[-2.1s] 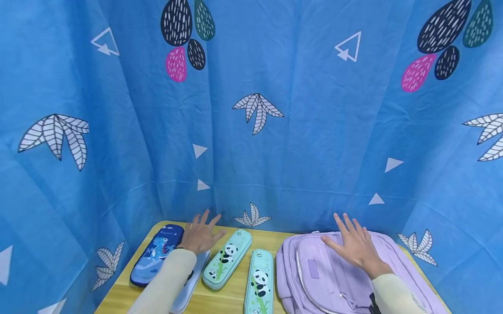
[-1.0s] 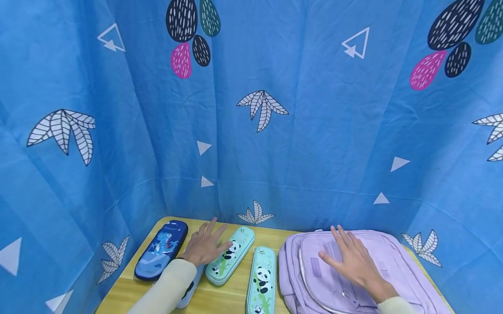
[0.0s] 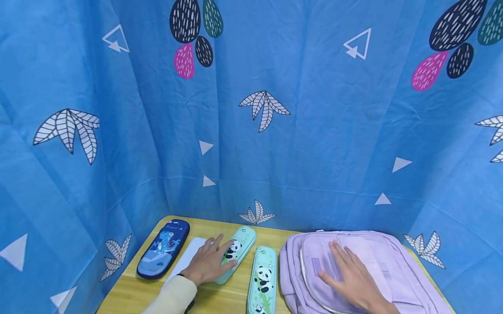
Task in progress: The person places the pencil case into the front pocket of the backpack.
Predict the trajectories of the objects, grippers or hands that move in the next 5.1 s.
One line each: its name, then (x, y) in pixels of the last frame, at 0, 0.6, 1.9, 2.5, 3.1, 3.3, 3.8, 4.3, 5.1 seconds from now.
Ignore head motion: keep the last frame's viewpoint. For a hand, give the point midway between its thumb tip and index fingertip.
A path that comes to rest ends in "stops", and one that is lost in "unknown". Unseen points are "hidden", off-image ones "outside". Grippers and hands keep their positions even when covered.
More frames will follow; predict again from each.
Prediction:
left hand: (237, 249) (236, 257) (233, 264) stops
right hand: (325, 256) (316, 272) (306, 279) (306, 277) (306, 275) (308, 273) (312, 267) stops

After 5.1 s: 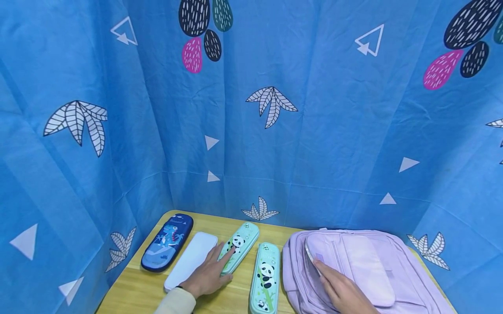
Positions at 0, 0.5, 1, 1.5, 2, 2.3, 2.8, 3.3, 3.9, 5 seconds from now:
mint green panda pencil case: (238, 248) (238, 248) (238, 248) (239, 248) (237, 244) (241, 241) (254, 241) (272, 248) (297, 264) (326, 278)
left hand: (237, 260) (237, 259) (237, 261) (235, 259) (233, 254) (235, 251) (247, 250) (263, 256) (285, 271) (312, 281)
right hand: (316, 267) (322, 268) (331, 264) (344, 257) (354, 256) (361, 254) (368, 255) (368, 261) (369, 258) (368, 257)

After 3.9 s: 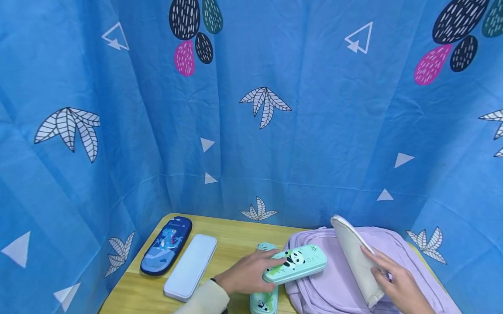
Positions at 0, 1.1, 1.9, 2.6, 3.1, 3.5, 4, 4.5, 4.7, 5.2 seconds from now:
mint green panda pencil case: (295, 263) (324, 276) (337, 279) (348, 280) (354, 281) (350, 281) stops
left hand: (284, 270) (310, 279) (322, 280) (334, 281) (341, 284) (336, 281) (332, 280) (330, 277) (328, 275) (325, 277)
right hand: (366, 255) (365, 254) (365, 250) (363, 249) (364, 248) (366, 250) (362, 252) (361, 246) (362, 245) (368, 243)

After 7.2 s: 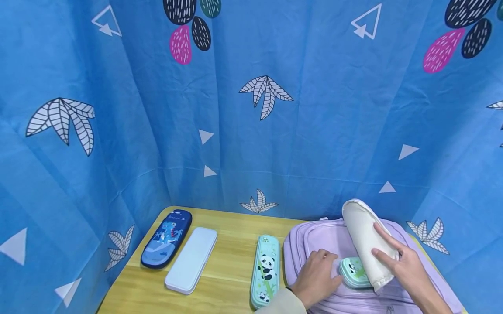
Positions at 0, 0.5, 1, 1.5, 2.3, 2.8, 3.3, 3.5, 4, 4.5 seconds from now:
mint green panda pencil case: (266, 271) (266, 271) (266, 271) (266, 271) (260, 268) (253, 260) (254, 254) (259, 254) (279, 258) (295, 258)
lilac backpack: (369, 267) (369, 267) (369, 268) (369, 267) (368, 267) (365, 269) (356, 270) (351, 271) (341, 272) (335, 273)
left hand: (339, 265) (311, 263) (291, 269) (280, 275) (259, 271) (246, 265) (246, 257) (252, 256) (271, 256) (286, 257)
right hand: (373, 233) (373, 234) (373, 234) (373, 234) (373, 235) (368, 237) (357, 239) (354, 240) (343, 242) (340, 244)

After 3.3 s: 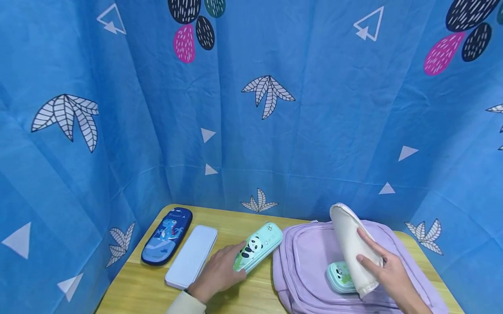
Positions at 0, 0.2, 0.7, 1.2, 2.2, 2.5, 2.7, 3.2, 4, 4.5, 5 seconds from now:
mint green panda pencil case: (256, 249) (262, 249) (283, 253) (298, 254) (303, 255) (301, 255) (300, 255) (299, 256) (304, 255) (313, 254) (316, 254)
lilac backpack: (355, 270) (350, 270) (340, 271) (335, 272) stops
left hand: (246, 255) (252, 254) (271, 255) (286, 255) (294, 255) (292, 256) (289, 256) (279, 254) (278, 255) (294, 254) (304, 252)
right hand: (357, 239) (353, 239) (343, 241) (339, 243) (335, 244) (335, 244) (334, 242) (333, 243) (338, 239) stops

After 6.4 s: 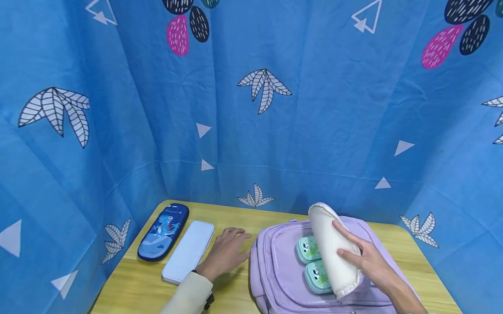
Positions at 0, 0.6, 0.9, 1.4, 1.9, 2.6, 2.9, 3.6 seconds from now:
plain white pencil case: (188, 251) (188, 251) (188, 251) (188, 251) (192, 251) (198, 249) (209, 249) (234, 250)
left hand: (252, 243) (217, 249) (205, 256) (198, 259) (194, 262) (193, 259) (201, 257) (223, 255)

